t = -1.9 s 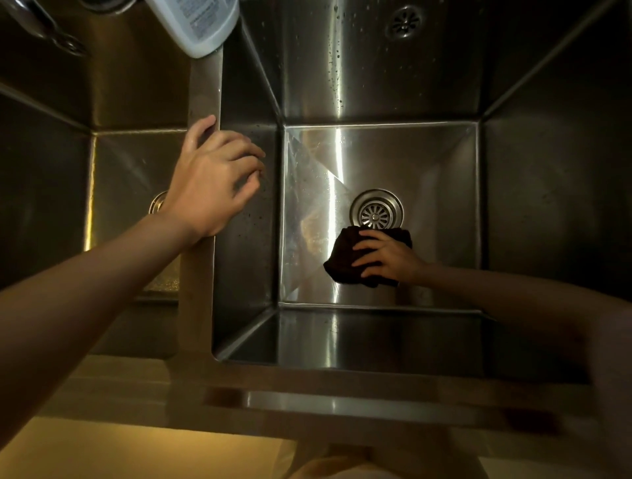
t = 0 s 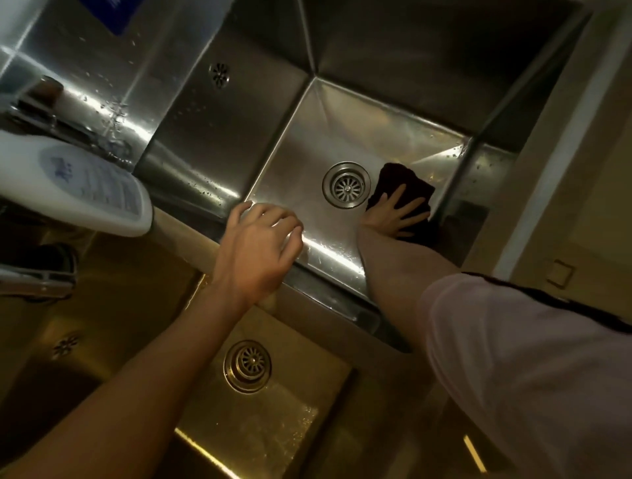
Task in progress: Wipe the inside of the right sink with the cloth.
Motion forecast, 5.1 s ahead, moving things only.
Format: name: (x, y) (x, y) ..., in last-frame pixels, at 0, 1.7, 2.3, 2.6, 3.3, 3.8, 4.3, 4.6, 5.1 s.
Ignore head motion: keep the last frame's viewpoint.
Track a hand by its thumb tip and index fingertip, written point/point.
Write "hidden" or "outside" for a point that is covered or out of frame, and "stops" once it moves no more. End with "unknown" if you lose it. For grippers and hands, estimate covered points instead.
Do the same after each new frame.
dark brown cloth: (403, 197) (422, 141) (425, 136) (427, 133) (422, 142) (403, 136) (420, 137) (397, 133) (407, 131)
right hand: (390, 195)/(408, 186) (409, 142)/(426, 131) unknown

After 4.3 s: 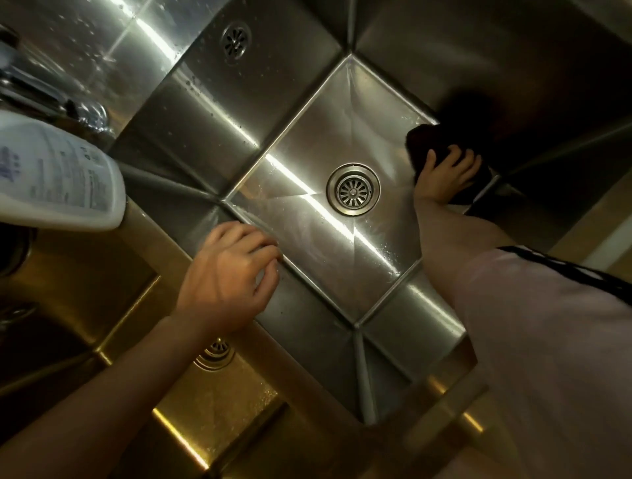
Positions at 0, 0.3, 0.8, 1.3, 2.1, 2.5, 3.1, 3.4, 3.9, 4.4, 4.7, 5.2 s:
dark brown cloth: (444, 160) (421, 148) (432, 149) (394, 123) (399, 159) (379, 217) (320, 221) (322, 233) (358, 288) (381, 323) (398, 352) (384, 303)
left hand: (277, 261)/(276, 258) (276, 260)/(275, 257) (276, 259)/(276, 257) (278, 261)/(277, 256) (275, 260)/(274, 258) (275, 259)/(274, 256) (274, 256)/(274, 259) (277, 259)/(274, 256) (311, 344)/(299, 336) (312, 345)/(299, 329) (328, 353)/(318, 335) (372, 381)/(358, 362)
right hand: (434, 152)/(450, 152) (416, 150)/(428, 142) (419, 143)/(434, 136) (390, 133)/(397, 120) (390, 164)/(400, 153) (360, 218)/(378, 212) (322, 246)/(311, 219) (338, 246)/(319, 238) (364, 297)/(353, 305) (387, 327)/(360, 327) (412, 351)/(377, 359) (375, 314)/(361, 311)

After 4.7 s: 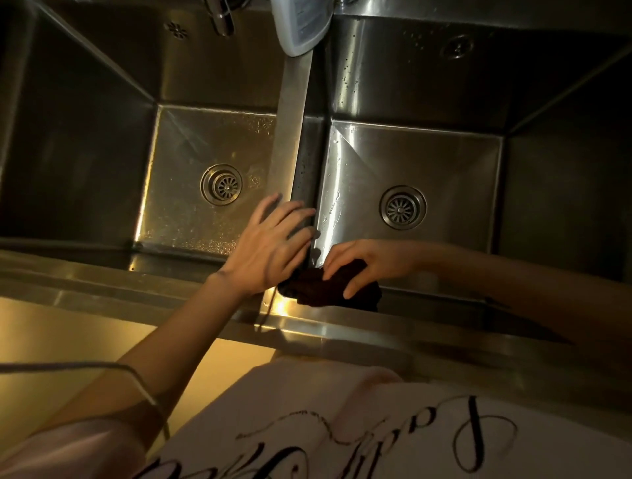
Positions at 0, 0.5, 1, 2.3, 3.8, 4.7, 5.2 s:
dark brown cloth: (333, 285) (341, 278) (372, 291) (404, 294) (413, 289) (391, 285) (448, 304)
left hand: (306, 241)/(308, 231) (308, 278)/(308, 267) (311, 280)/(310, 268) (341, 279)/(340, 269) (352, 292)/(354, 280) (353, 290)/(350, 280) (354, 288)/(353, 271)
right hand: (341, 292)/(318, 277) (331, 275)/(324, 268) (368, 291)/(355, 285) (401, 293)/(387, 286) (413, 290)/(402, 282) (388, 286)/(377, 278) (450, 306)/(437, 298)

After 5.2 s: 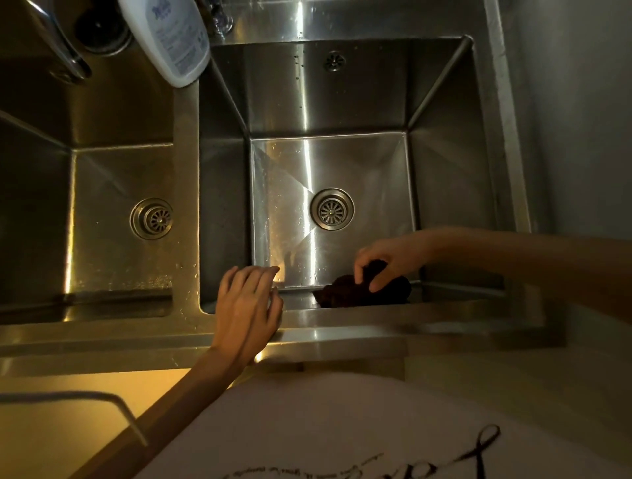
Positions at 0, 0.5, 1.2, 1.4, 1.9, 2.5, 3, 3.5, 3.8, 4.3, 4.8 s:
dark brown cloth: (365, 287) (369, 282) (389, 285) (383, 279) (414, 284) (399, 282) (434, 279) (443, 278) (408, 280) (434, 282) (377, 282)
right hand: (367, 288)/(355, 284) (368, 282)/(358, 276) (393, 280)/(380, 278) (389, 278)/(378, 274) (420, 280)/(406, 279) (405, 275)/(392, 274) (431, 273)/(414, 272) (455, 271)/(434, 276) (414, 274)/(401, 273) (449, 280)/(430, 280) (383, 279)/(370, 278)

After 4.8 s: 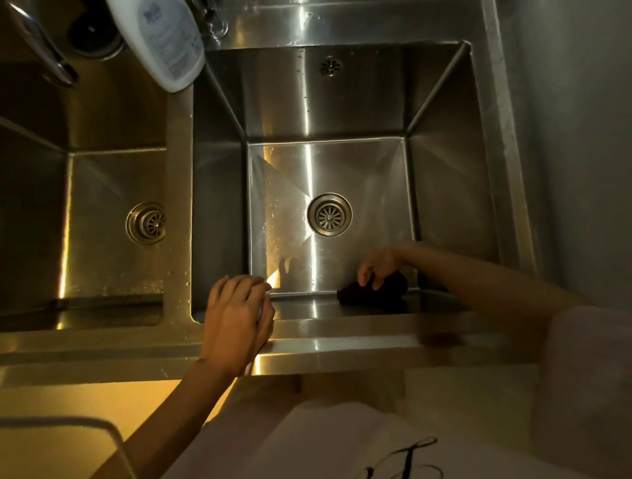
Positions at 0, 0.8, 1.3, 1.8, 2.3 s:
dark brown cloth: (374, 289) (326, 294) (293, 294) (272, 300) (254, 300)
left hand: (269, 299)/(267, 292) (249, 279)/(250, 267) (215, 302)/(220, 285) (204, 304)/(209, 289) (189, 294)/(199, 276)
right hand: (380, 287)/(367, 285) (324, 290)/(308, 290) (290, 292)/(277, 291) (271, 294)/(258, 293) (251, 297)/(237, 296)

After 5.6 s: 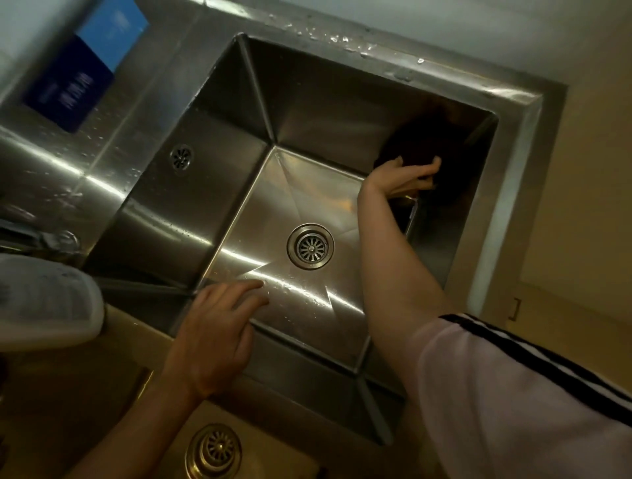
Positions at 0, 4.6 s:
left hand: (252, 320)/(266, 300) (270, 322)/(267, 305)

